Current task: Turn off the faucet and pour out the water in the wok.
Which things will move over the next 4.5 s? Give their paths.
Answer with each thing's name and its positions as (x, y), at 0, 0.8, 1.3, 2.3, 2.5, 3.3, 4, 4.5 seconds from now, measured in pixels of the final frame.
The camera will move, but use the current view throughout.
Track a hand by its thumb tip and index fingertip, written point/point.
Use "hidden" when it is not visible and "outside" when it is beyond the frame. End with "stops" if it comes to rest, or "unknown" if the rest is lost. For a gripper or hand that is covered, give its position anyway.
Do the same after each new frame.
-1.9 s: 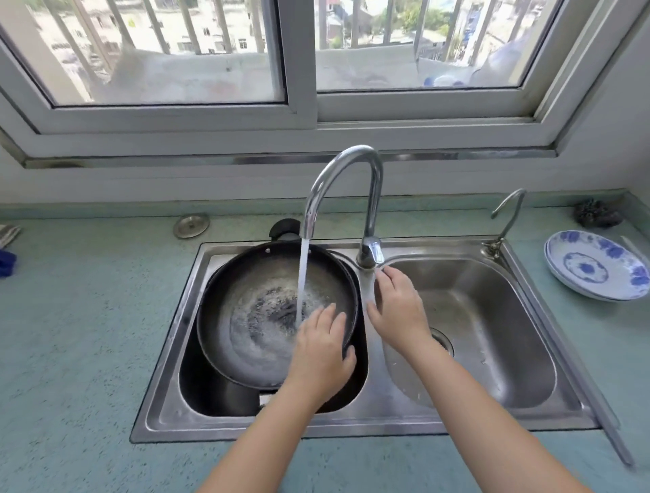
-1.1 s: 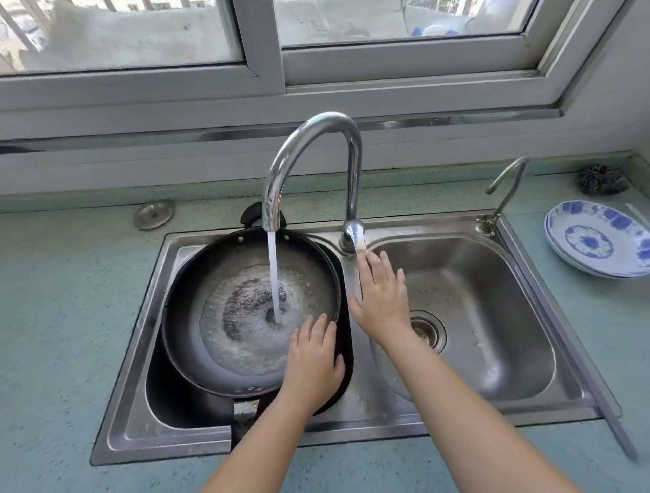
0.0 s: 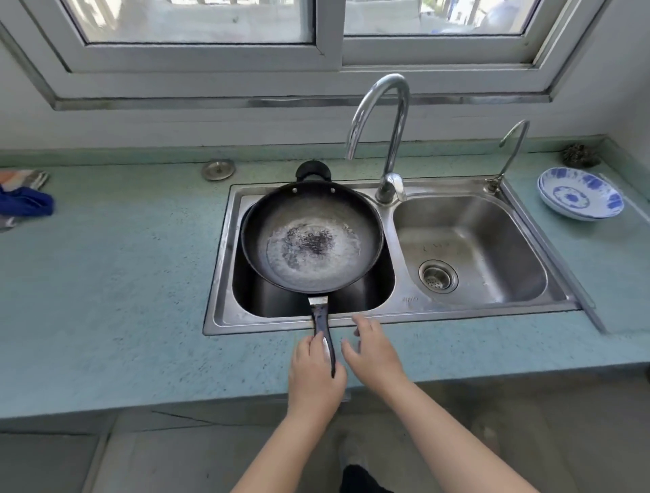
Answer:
black wok with long handle: (312, 238) (313, 236) (314, 224) (304, 222) (303, 214) (310, 232) (320, 217) (316, 222)
left hand: (338, 358)/(322, 331) (337, 343)/(323, 351) (321, 351)/(325, 345) (310, 332)/(310, 326) (312, 324)/(307, 314) (317, 332)/(307, 324) (334, 338)/(335, 328) (323, 350)/(322, 343)
right hand: (343, 337)/(350, 313) (326, 327)/(324, 336) (311, 312)/(305, 318) (302, 302)/(286, 303) (303, 294)/(288, 295) (306, 312)/(294, 320) (328, 302)/(310, 315) (313, 313)/(299, 322)

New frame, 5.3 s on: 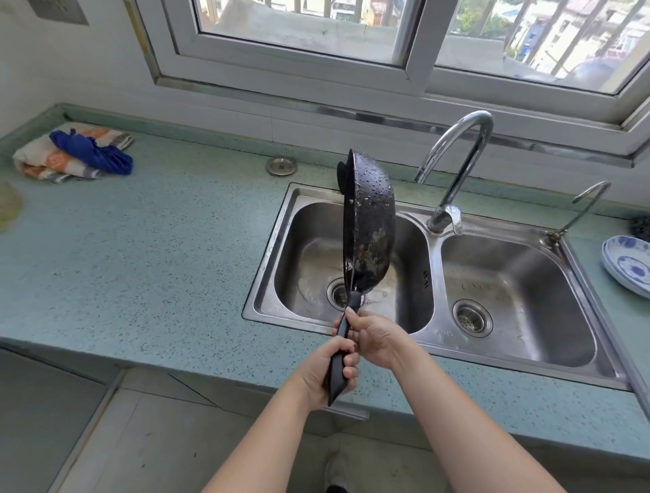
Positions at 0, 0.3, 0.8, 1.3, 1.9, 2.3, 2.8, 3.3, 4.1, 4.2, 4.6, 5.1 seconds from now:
black wok with long handle: (369, 224) (361, 224) (328, 229) (326, 231) (324, 229) (327, 230) (331, 231) (345, 231) (361, 251) (360, 250) (363, 250) (368, 245)
left hand: (352, 344)/(351, 351) (350, 343)/(352, 347) (328, 340)/(341, 345) (323, 341)/(337, 347) (320, 341)/(334, 345) (325, 343)/(338, 345) (334, 347)/(345, 350) (339, 349)/(350, 350) (360, 363)/(369, 359) (356, 362)/(367, 358) (356, 354)/(361, 354) (364, 364)/(362, 349)
right hand: (342, 311)/(342, 318) (338, 313)/(341, 319) (317, 314)/(331, 318) (315, 315)/(330, 320) (308, 314)/(334, 319) (312, 316)/(335, 320) (322, 320)/(336, 320) (329, 319)/(334, 323) (347, 330)/(341, 341) (345, 332)/(340, 341) (342, 330)/(337, 338) (330, 322)/(342, 333)

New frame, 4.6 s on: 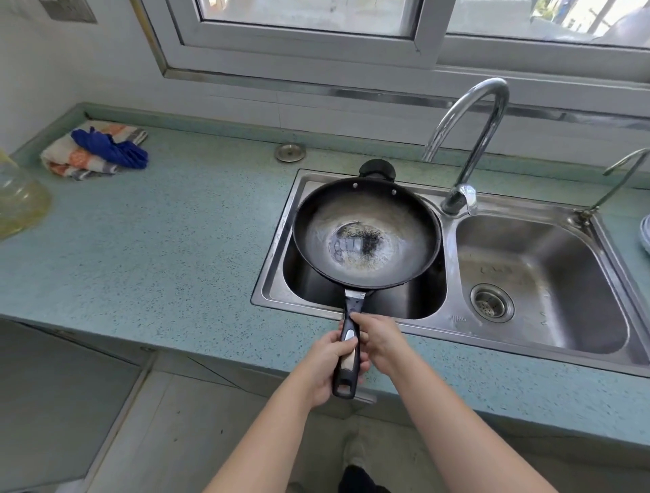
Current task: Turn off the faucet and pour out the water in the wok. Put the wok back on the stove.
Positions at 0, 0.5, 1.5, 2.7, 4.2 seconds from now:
black wok with long handle: (367, 234) (371, 228) (344, 225) outside outside
left hand: (359, 339)/(364, 338) (367, 348)/(365, 334) (342, 370)/(338, 365) outside outside
right hand: (347, 315)/(342, 323) (334, 306)/(346, 318) (315, 332)/(320, 331) outside outside

